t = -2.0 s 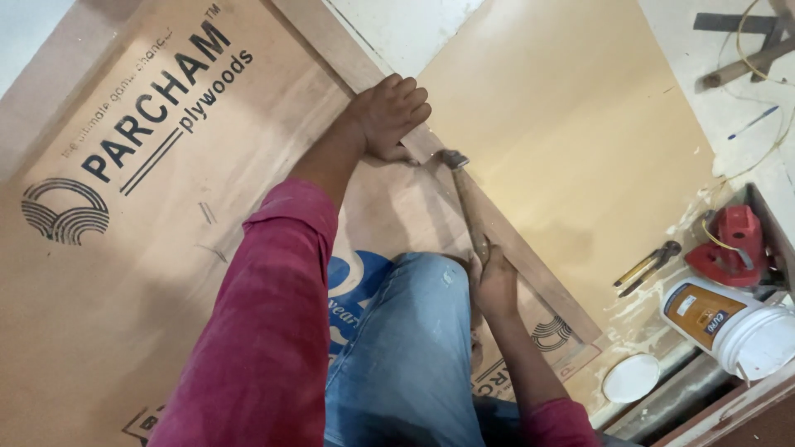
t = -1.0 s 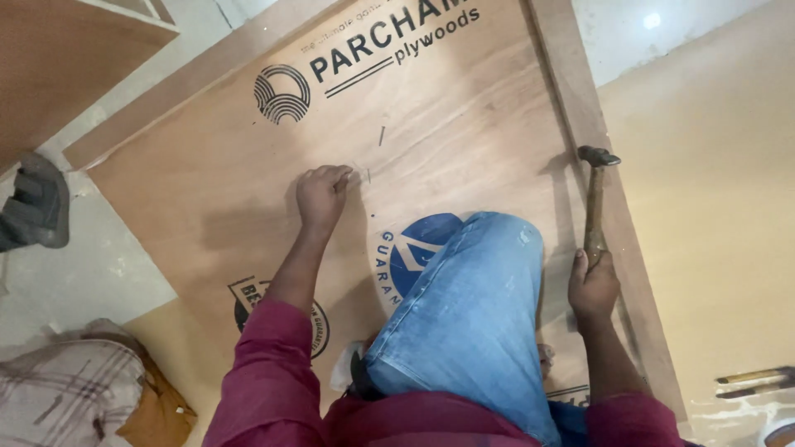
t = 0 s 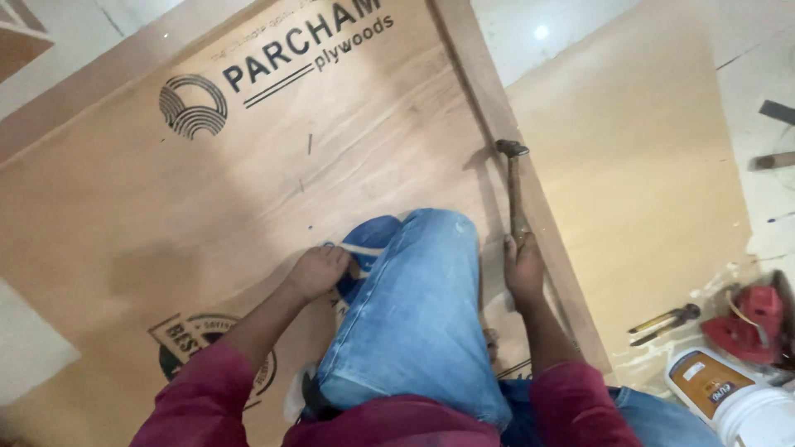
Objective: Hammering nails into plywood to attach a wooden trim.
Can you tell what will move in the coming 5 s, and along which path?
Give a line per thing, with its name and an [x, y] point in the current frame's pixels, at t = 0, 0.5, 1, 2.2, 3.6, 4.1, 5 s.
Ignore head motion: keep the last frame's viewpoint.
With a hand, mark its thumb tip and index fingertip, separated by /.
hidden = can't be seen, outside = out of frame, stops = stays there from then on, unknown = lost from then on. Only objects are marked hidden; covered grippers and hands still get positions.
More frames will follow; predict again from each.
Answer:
wooden-handled hammer: [515, 205] [527, 208] [547, 188] [528, 98] [478, 185] [480, 151] [523, 125]
small steel nail: [394, 140] [486, 44] [485, 53] [488, 45] hidden hidden hidden
left hand: [344, 263]/[342, 255] [486, 46]/[489, 40] [482, 55]/[486, 61] [486, 53]/[485, 60] [493, 20]/[477, 22] [491, 20]/[477, 21] [481, 18]/[473, 21]
right hand: [511, 235]/[520, 233] [518, 235]/[517, 247] [537, 211]/[532, 219] [528, 154]/[545, 163] [494, 213]/[494, 186] [494, 195]/[509, 167] [519, 177]/[535, 186]

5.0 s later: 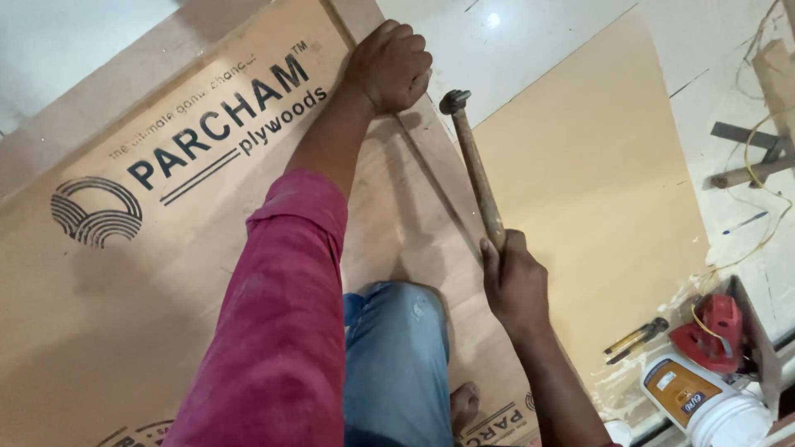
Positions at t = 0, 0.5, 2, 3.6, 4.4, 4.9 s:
wooden-handled hammer: [481, 186] [546, 210] [457, 255] stops
clear plastic bag of nails: hidden hidden hidden hidden [547, 375] [533, 403]
left hand: [423, 70]/[414, 73] [425, 69]/[415, 72] [331, 291]/[326, 272] [457, 238]/[449, 231] [513, 302]/[504, 296] [540, 312]/[531, 302]
right hand: [484, 241]/[500, 247] [495, 263]/[510, 260] [491, 314]/[498, 296] [462, 441]/[461, 435] [564, 387]/[573, 382] [541, 408]/[549, 401]

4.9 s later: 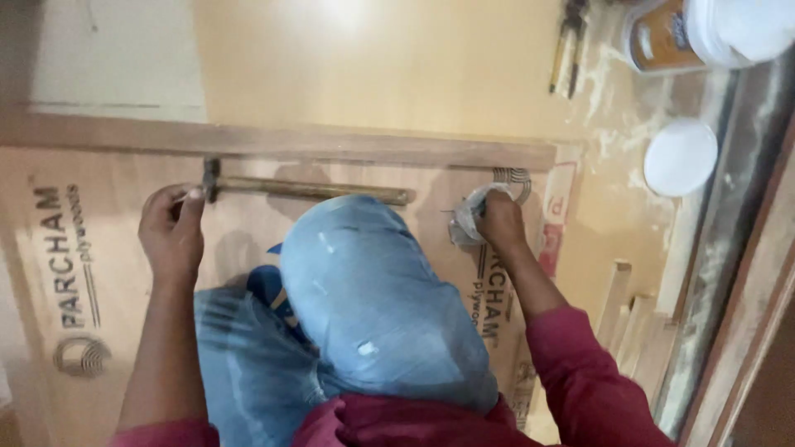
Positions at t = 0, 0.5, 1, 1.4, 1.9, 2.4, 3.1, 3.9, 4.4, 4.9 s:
wooden-handled hammer: [302, 190] [302, 190] [302, 190] [302, 190] [325, 167] [347, 177] [227, 138] [80, 116] [124, 126] [233, 153]
clear plastic bag of nails: [472, 217] [435, 231] [382, 250] stops
handful of small steel nails: hidden hidden [204, 234] [121, 265] stops
small steel nail: [184, 197] [138, 226] hidden hidden hidden [28, 176] outside outside outside outside
left hand: [195, 191]/[193, 189] [173, 204]/[174, 201] [159, 202]/[170, 195] [129, 250]/[123, 241] [137, 229]/[139, 225] [94, 161]/[77, 151] [15, 144]/[12, 151] outside [16, 155]/[12, 155] [19, 172]/outside
right hand: [483, 213]/[484, 202] [478, 202]/[477, 197] [259, 210]/[261, 206] [179, 214]/[177, 214] [268, 210]/[268, 184] [304, 206]/[308, 186] [140, 204]/[154, 189] outside [48, 201]/[24, 167] [163, 211]/[144, 178]

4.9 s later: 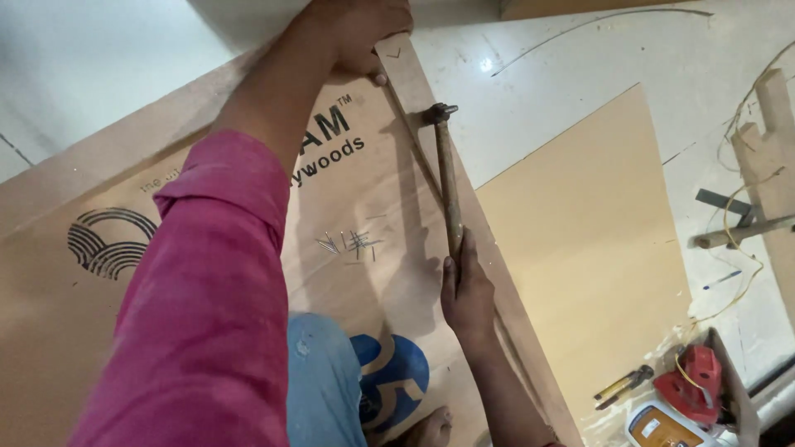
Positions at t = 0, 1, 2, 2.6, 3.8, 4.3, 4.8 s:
wooden-handled hammer: [451, 211] [500, 187] [483, 130] [481, 116] [453, 177] [469, 251] [462, 257]
left hand: [389, 79]/[411, 24] [394, 101]/[414, 27] [391, 108]/[408, 43] [394, 106]/[415, 35] [394, 108]/[414, 39] [399, 230]/[399, 232] [412, 157]/[417, 145]
right hand: [449, 257]/[468, 224] [508, 195]/[489, 184] [478, 212]/[511, 168] [477, 221]/[508, 175] [452, 240]/[473, 201] [466, 293]/[485, 265] [459, 299]/[479, 273]

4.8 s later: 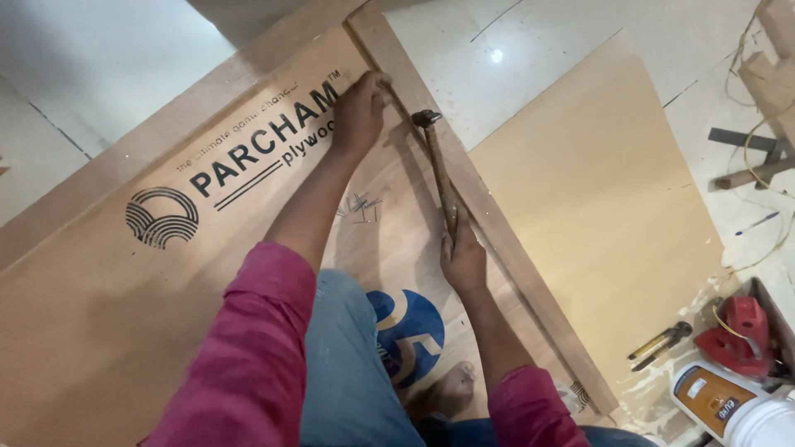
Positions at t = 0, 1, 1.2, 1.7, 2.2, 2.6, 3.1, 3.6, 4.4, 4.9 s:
wooden-handled hammer: [445, 192] [448, 132] [464, 104] [452, 119] [457, 119] [446, 127] [493, 127] [461, 158] [456, 187] [432, 230]
small steel nail: [386, 86] [398, 73] [398, 69] [404, 69] [404, 69] hidden hidden hidden hidden hidden
left hand: [383, 92]/[386, 81] [399, 74]/[398, 71] [397, 73]/[395, 71] [386, 78]/[388, 49] [375, 73]/[386, 48] [379, 72]/[385, 42] [368, 78]/[389, 44] [369, 84]/[390, 48] [341, 119]/[362, 99] [271, 244]/[273, 215]
right hand: [446, 235]/[462, 207] [449, 168]/[460, 124] [450, 164]/[466, 116] [462, 161]/[477, 115] [458, 172]/[472, 127] [453, 180]/[464, 136] [469, 184]/[493, 151] [452, 187]/[473, 155] [457, 219]/[465, 198] [419, 236]/[422, 214]

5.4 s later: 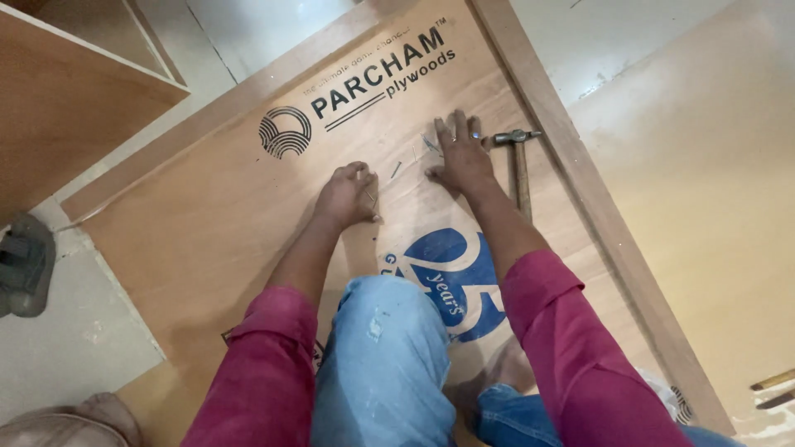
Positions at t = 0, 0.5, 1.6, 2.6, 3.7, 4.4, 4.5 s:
handful of small steel nails: [437, 147] [424, 148] [436, 158] [507, 204] [508, 232] [640, 297] [680, 316]
left hand: [374, 219]/[376, 172] [365, 196]/[369, 193] [434, 159]/[439, 150] [441, 157]/[443, 160] [430, 168]/[427, 168] [661, 295]/[665, 282] [693, 304]/[696, 291]
right hand: [430, 175]/[436, 117] [436, 156]/[426, 143] [445, 144]/[436, 149] [510, 184]/[502, 195] [511, 211]/[503, 219] [655, 283]/[644, 280] [695, 307]/[683, 304]

